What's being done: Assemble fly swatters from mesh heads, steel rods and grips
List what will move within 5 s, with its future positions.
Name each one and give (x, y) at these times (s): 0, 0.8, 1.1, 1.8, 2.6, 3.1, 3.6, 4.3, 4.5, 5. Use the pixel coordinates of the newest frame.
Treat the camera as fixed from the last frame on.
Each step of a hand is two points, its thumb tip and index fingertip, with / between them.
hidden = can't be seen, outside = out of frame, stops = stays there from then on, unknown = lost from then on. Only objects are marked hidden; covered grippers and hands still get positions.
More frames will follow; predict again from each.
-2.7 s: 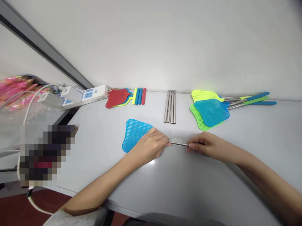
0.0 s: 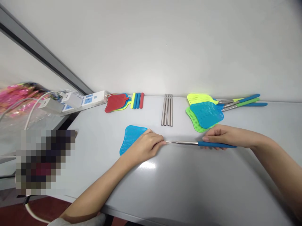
blue fly swatter: (176, 143) (171, 141) (171, 142) (176, 139) (180, 127) (180, 128) (180, 129) (184, 133) (186, 136) (186, 138)
left hand: (166, 142)/(161, 148) (163, 142)/(157, 147) (164, 143)/(158, 148) (166, 140)/(167, 140) (147, 119)/(150, 119) (147, 122)/(148, 120) (148, 122)/(149, 121) (151, 124)/(149, 119) (152, 125)/(149, 121) (153, 126)/(149, 121)
right hand: (204, 139)/(210, 150) (199, 138)/(199, 150) (197, 139)/(194, 150) (205, 139)/(210, 146) (218, 131)/(228, 140) (212, 131)/(231, 142) (211, 129)/(225, 142) (213, 142)/(222, 146) (215, 146)/(222, 152) (211, 145)/(219, 154)

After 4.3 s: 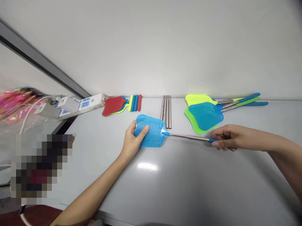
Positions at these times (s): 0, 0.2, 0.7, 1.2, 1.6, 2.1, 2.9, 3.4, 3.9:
blue fly swatter: (183, 136) (185, 139) (185, 141) (185, 138) (185, 138) (185, 138) (187, 142) (186, 141) (185, 138)
left hand: (149, 127)/(147, 122) (150, 128)/(147, 124) (151, 129)/(147, 124) (151, 130)/(148, 123) (152, 129)/(150, 124) (152, 129)/(150, 125) (155, 135)/(150, 129) (153, 131)/(151, 126) (153, 130)/(151, 125)
right hand: (213, 145)/(222, 148) (215, 149)/(223, 155) (211, 148)/(220, 157) (206, 144)/(209, 151) (206, 143)/(211, 149) (205, 143)/(207, 149) (204, 143)/(195, 145) (202, 143)/(194, 144) (208, 147)/(211, 149)

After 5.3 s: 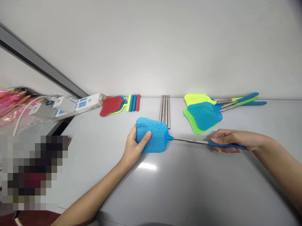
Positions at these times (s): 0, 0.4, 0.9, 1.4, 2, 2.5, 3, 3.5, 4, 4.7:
blue fly swatter: (184, 141) (183, 138) (182, 135) (181, 137) (181, 138) (180, 136) (180, 139) (181, 139) (177, 135) (175, 132)
left hand: (151, 132)/(149, 126) (150, 131)/(150, 127) (148, 131)/(147, 126) (149, 133)/(147, 127) (152, 133)/(149, 127) (149, 130)/(150, 127) (154, 135)/(148, 126) (153, 134)/(148, 126) (148, 129)/(149, 126) (146, 127)/(147, 124)
right hand: (209, 140)/(220, 153) (212, 146)/(208, 145) (217, 138)/(223, 143) (209, 135)/(216, 148) (204, 137)/(211, 151) (207, 141)/(201, 142) (207, 142)/(204, 148) (204, 140)/(203, 149) (205, 129)/(197, 136) (205, 131)/(195, 132)

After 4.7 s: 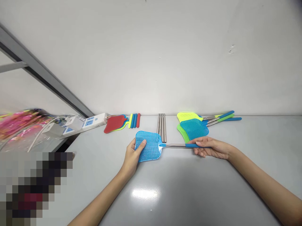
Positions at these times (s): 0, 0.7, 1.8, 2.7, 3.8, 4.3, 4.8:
blue fly swatter: (171, 145) (171, 146) (195, 131) (206, 124) (203, 124) stops
red mesh swatter head: (115, 123) (115, 123) (115, 123) (115, 122) (117, 124) (125, 121) (141, 125)
steel rod: (165, 127) (165, 127) (165, 127) (165, 127) (164, 129) (168, 142) (185, 157)
left hand: (146, 141)/(147, 138) (146, 140)/(147, 138) (157, 155)/(163, 159) (124, 135)/(121, 128) (128, 135)/(121, 125) (132, 134)/(128, 122) (141, 145)/(143, 134)
right hand: (196, 143)/(188, 144) (198, 145)/(192, 145) (208, 124)/(203, 125) (219, 123)/(215, 121) (169, 137)/(164, 128) (176, 154)/(167, 149) (207, 161)/(196, 156)

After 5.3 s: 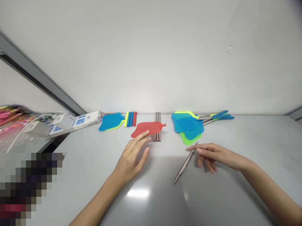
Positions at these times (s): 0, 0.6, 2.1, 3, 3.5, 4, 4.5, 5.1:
red mesh swatter head: (148, 129) (149, 135) (157, 146) stops
steel rod: (186, 163) (183, 150) (187, 147) (192, 153) (205, 166) (211, 167) (223, 151) (229, 147)
red handle grip: (135, 119) (135, 119) (135, 119) (136, 118) (142, 123) (142, 119) (200, 157) (191, 152)
left hand: (146, 150)/(152, 140) (149, 154)/(154, 147) (154, 155)/(153, 137) (144, 133)/(140, 123) (141, 128)/(142, 120) (137, 124)/(137, 118) (183, 153)/(184, 164) (176, 152)/(181, 163)
right hand: (197, 151)/(188, 151) (193, 143)/(188, 147) (199, 141)/(194, 144) (195, 142)/(194, 150) (192, 151)/(201, 160) (195, 148)/(205, 161) (208, 134)/(214, 145) (218, 134)/(223, 144)

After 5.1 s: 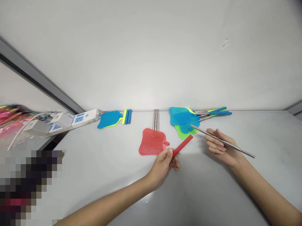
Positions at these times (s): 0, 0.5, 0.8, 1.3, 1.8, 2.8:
steel rod: (223, 141) (221, 127) (220, 133) (221, 134) (223, 134) (213, 141)
red handle grip: (182, 146) (180, 144) (183, 146) (185, 148) (186, 148) (186, 158)
left hand: (172, 148)/(177, 158) (173, 147)/(180, 154) (175, 149)/(181, 157) (176, 149)/(181, 159) (176, 149)/(181, 158) (184, 158)/(186, 165)
right hand: (213, 129)/(218, 139) (222, 127)/(223, 127) (222, 123)/(213, 127) (221, 123)/(206, 131) (217, 124)/(207, 135) (203, 132)/(196, 152)

